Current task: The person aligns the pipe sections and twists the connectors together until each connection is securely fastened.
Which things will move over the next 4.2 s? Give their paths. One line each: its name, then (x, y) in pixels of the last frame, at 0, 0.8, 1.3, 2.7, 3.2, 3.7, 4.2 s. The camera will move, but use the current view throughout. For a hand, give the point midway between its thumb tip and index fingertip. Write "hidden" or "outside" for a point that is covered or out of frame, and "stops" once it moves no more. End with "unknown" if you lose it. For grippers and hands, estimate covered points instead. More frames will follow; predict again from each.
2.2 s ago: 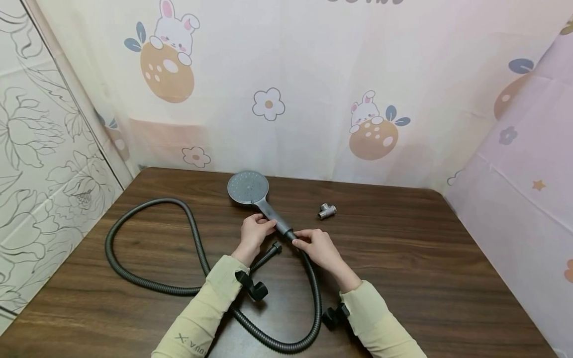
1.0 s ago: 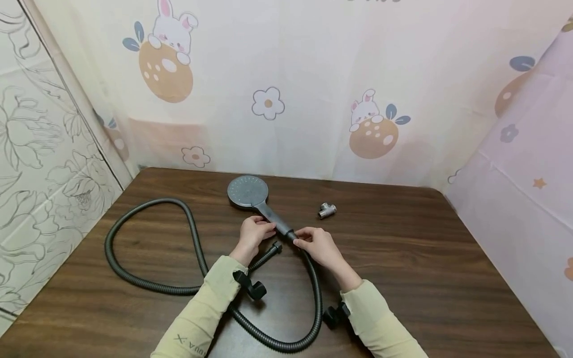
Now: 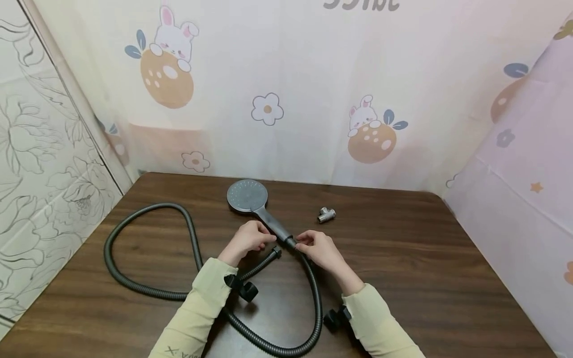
left hand: (280, 237) (281, 259) (281, 258) (282, 236) stops
right hand: (304, 243) (312, 237) (319, 235) (338, 213) (343, 209) (340, 211) (337, 212)

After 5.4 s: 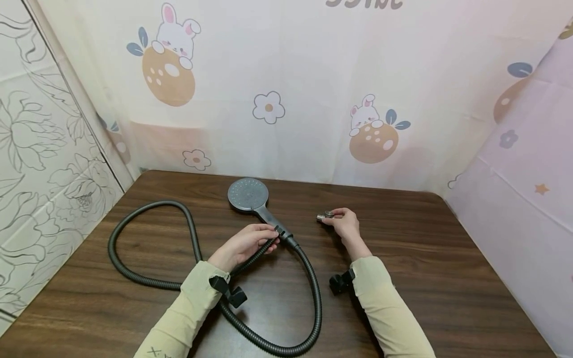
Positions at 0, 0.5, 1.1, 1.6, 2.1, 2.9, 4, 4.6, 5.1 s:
silver metal T-shaped valve: (325, 216) (323, 215) (320, 213) (312, 213) (307, 212) (297, 213) stops
left hand: (285, 235) (287, 233) (291, 231) stops
right hand: (337, 216) (333, 213) (328, 210) (321, 210) (316, 208) (306, 210) stops

